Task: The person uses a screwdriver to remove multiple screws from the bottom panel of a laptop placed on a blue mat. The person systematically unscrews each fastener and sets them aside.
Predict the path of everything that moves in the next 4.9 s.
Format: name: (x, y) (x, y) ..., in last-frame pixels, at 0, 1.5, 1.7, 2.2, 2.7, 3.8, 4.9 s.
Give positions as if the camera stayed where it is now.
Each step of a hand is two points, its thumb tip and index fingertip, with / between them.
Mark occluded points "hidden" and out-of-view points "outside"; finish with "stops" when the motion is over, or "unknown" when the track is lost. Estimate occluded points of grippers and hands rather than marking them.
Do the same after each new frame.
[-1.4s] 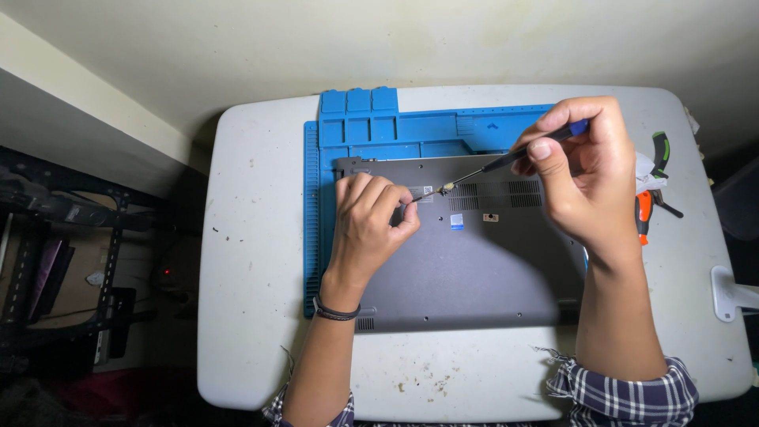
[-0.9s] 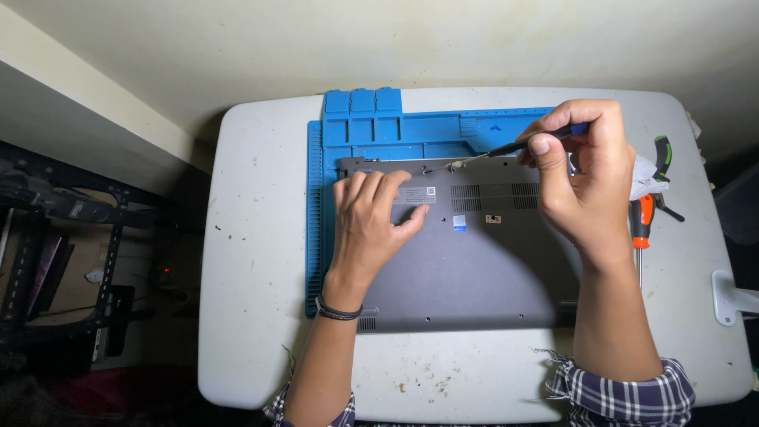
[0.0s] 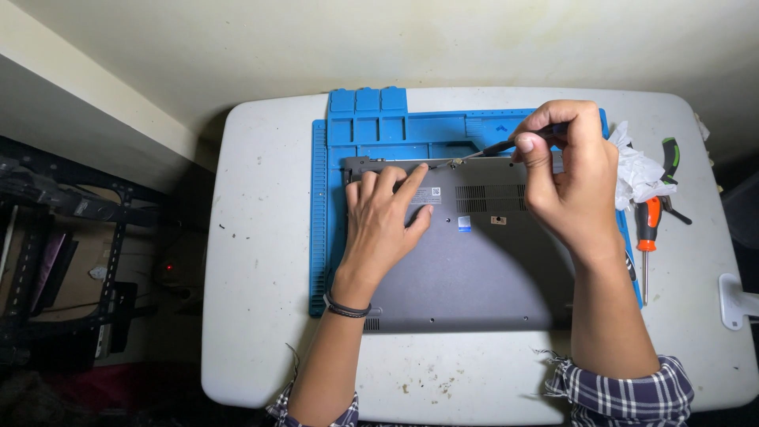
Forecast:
black precision screwdriver with blue cap: (498, 147) (476, 156) (472, 158) (462, 161) (487, 148) (496, 170) (492, 176)
left hand: (428, 206)/(423, 167) (433, 203)/(428, 168) (435, 204)/(426, 166) (436, 204)/(427, 166) (433, 203)/(426, 171) (438, 202)/(437, 191) (432, 200)/(424, 201)
right hand: (529, 133)/(539, 129) (497, 160)/(494, 146) (498, 165)/(489, 148) (481, 171)/(472, 155) (514, 139)/(516, 126) (536, 151)/(539, 137) (529, 164)/(530, 155)

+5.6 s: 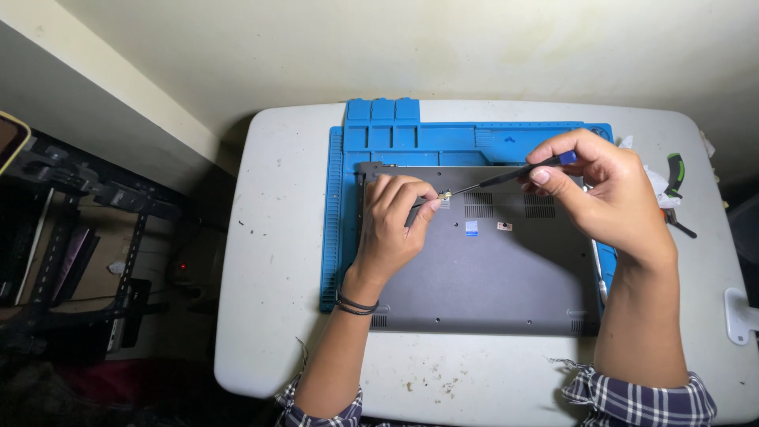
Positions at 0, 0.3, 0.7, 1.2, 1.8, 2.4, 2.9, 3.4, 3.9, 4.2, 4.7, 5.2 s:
black precision screwdriver with blue cap: (493, 181) (495, 177) (534, 157) (535, 159) (537, 161) (611, 148) (592, 153) (588, 153) (594, 152) (612, 151) (574, 153) (523, 165)
left hand: (436, 199)/(431, 201) (432, 198)/(431, 202) (418, 189)/(422, 188) (420, 188)/(425, 187) (421, 188)/(427, 189) (437, 201)/(426, 169) (438, 203)/(433, 179) (479, 216)/(482, 182) (504, 197)/(515, 173) (503, 197)/(516, 173) (492, 182)/(502, 153) (461, 181)/(465, 170)
right hand: (536, 172)/(535, 165) (541, 162)/(541, 159) (594, 139)/(597, 140) (595, 141)/(598, 142) (596, 141)/(599, 142) (656, 126)/(658, 141) (624, 137)/(626, 146) (612, 143)/(612, 141) (619, 138)/(623, 141) (654, 130)/(655, 139) (625, 132)/(627, 130) (563, 167)/(559, 161)

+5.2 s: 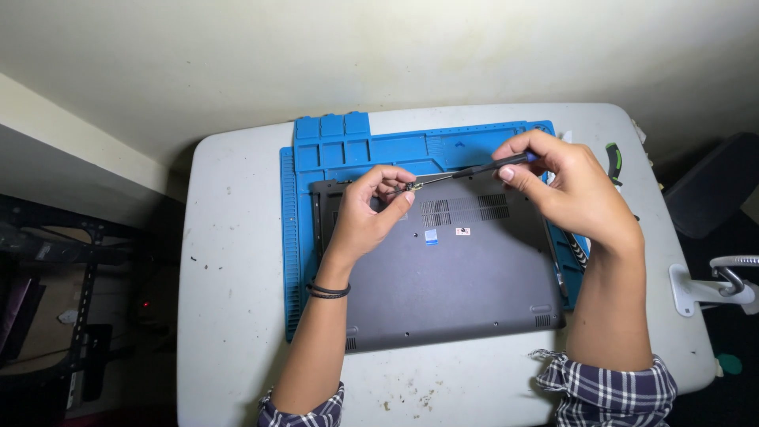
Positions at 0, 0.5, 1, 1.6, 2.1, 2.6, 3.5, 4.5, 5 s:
black precision screwdriver with blue cap: (467, 172) (464, 176) (465, 175) (463, 178) (465, 182) (469, 175) (514, 158) (515, 158) (525, 159)
left hand: (410, 193)/(414, 182) (411, 196)/(407, 189) (410, 196)/(404, 188) (416, 195)/(416, 194) (428, 206)/(425, 200) (418, 198)/(416, 201) (411, 192)/(406, 189) (414, 193)/(414, 191) (425, 208)/(422, 179)
right hand: (505, 171)/(500, 166) (505, 174)/(496, 166) (504, 176)/(498, 166) (502, 173)/(495, 172) (493, 171)/(493, 167) (502, 159)/(502, 162) (561, 130)/(564, 139) (559, 133)/(560, 139) (567, 134)/(569, 142)

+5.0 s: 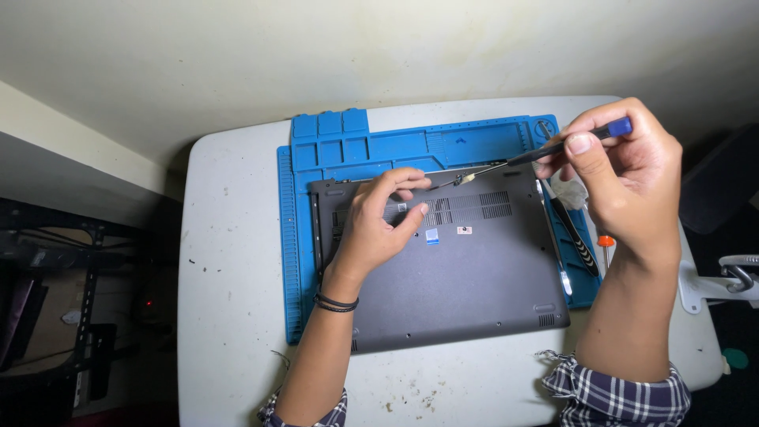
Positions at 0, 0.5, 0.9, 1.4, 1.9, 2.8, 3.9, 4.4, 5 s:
black precision screwdriver with blue cap: (527, 158) (592, 138) (584, 138) (583, 139) (592, 138) (582, 140) (593, 144) (589, 144) (587, 132)
left hand: (425, 208)/(421, 179) (423, 214)/(419, 182) (454, 213)/(454, 181) (500, 179)/(516, 158) (496, 178)/(514, 157) (495, 178)/(513, 161) (502, 176)/(506, 167) (504, 180)/(513, 165) (507, 183)/(508, 160)
right hand: (570, 132)/(572, 140) (628, 115)/(633, 125) (617, 119)/(617, 127) (615, 130)/(605, 130) (631, 130)/(618, 127) (617, 133)/(603, 131) (640, 120)/(635, 125) (625, 120)/(623, 127) (620, 117)/(613, 116)

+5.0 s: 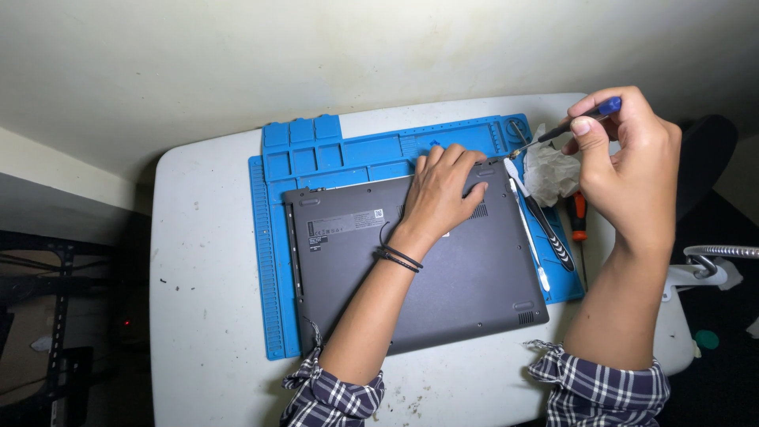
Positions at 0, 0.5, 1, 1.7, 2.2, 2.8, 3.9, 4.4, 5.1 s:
black precision screwdriver with blue cap: (554, 133) (552, 132) (544, 132) (552, 135) (548, 136) (543, 136) (546, 127) (542, 127) (529, 133)
right hand: (585, 117)/(578, 116) (584, 116)/(576, 113) (575, 116)/(565, 112) (575, 120)/(572, 122) (576, 121)/(572, 124) (569, 128)/(560, 127) (583, 97)/(572, 83) (563, 100)/(555, 90) (544, 99)/(539, 89)

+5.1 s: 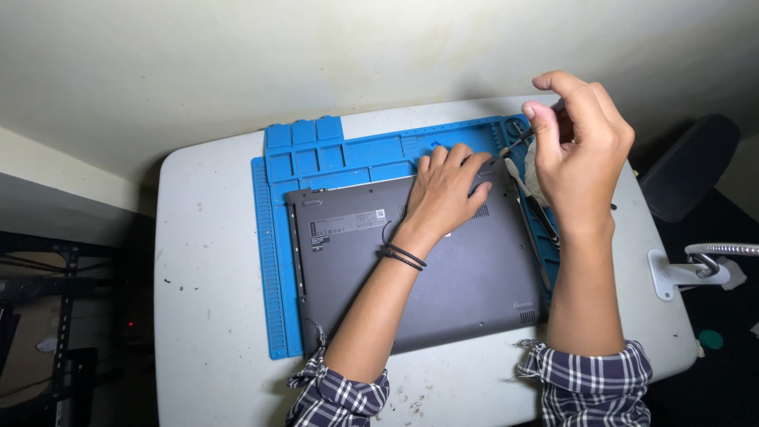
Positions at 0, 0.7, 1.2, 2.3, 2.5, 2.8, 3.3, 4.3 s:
black precision screwdriver with blue cap: (528, 133) (536, 132) (548, 134) (538, 139) (542, 136) (552, 136) (518, 146) (474, 171)
left hand: (487, 186)/(486, 159) (487, 185)/(487, 159) (487, 185)/(488, 159) (487, 186)/(487, 159) (487, 186)/(487, 160) (487, 185)/(489, 162) (458, 185)/(466, 156) (423, 211)/(421, 208)
right hand: (542, 100)/(537, 89) (543, 101)/(544, 92) (577, 104)/(575, 108) (557, 120)/(552, 115) (561, 110)/(573, 108) (582, 114)/(586, 106) (555, 112)/(565, 110) (495, 141)/(508, 136)

